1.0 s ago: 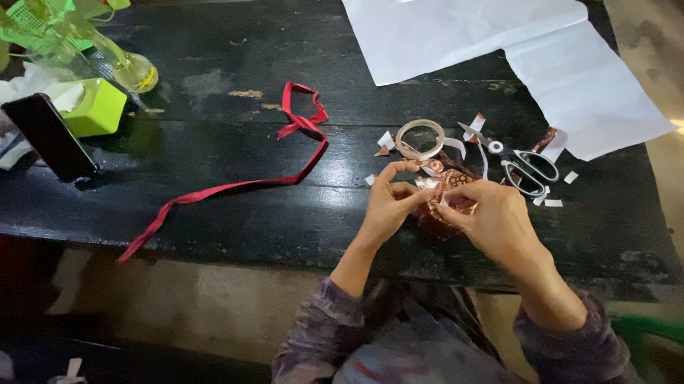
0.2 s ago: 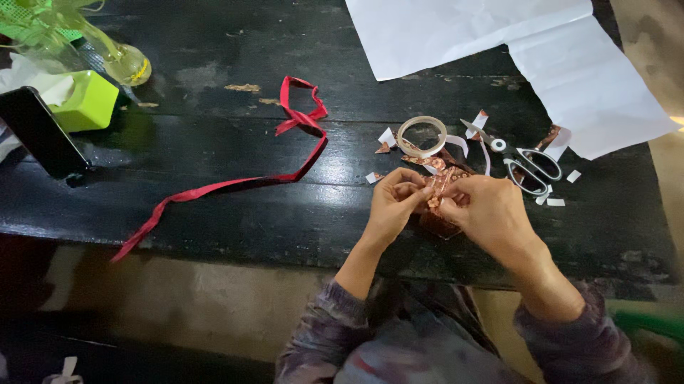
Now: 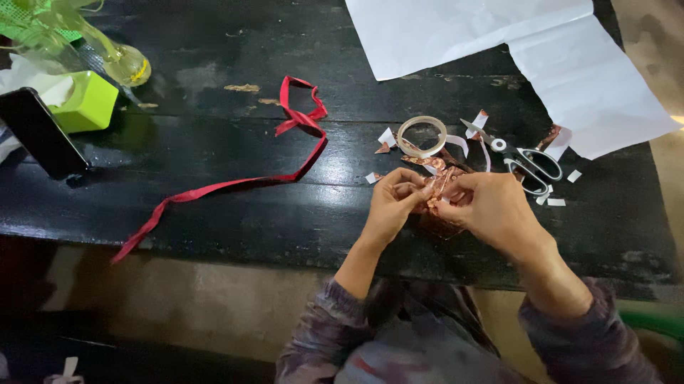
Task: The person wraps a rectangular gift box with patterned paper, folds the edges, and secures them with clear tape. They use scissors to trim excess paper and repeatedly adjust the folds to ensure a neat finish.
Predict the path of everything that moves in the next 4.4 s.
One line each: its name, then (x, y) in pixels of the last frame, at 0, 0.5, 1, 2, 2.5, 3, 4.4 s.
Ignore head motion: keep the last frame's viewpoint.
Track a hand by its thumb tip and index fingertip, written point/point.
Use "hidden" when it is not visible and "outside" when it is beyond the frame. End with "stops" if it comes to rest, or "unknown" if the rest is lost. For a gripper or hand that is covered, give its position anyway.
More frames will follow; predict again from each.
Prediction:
left hand: (427, 188)/(421, 185) (427, 188)/(421, 183) (426, 188)/(420, 183) (458, 229)/(443, 191) stops
right hand: (441, 207)/(449, 196) (436, 205)/(447, 193) (438, 202)/(446, 193) (456, 200)/(460, 194) (458, 201)/(461, 194) (459, 199)/(463, 189) (454, 203)/(450, 190)

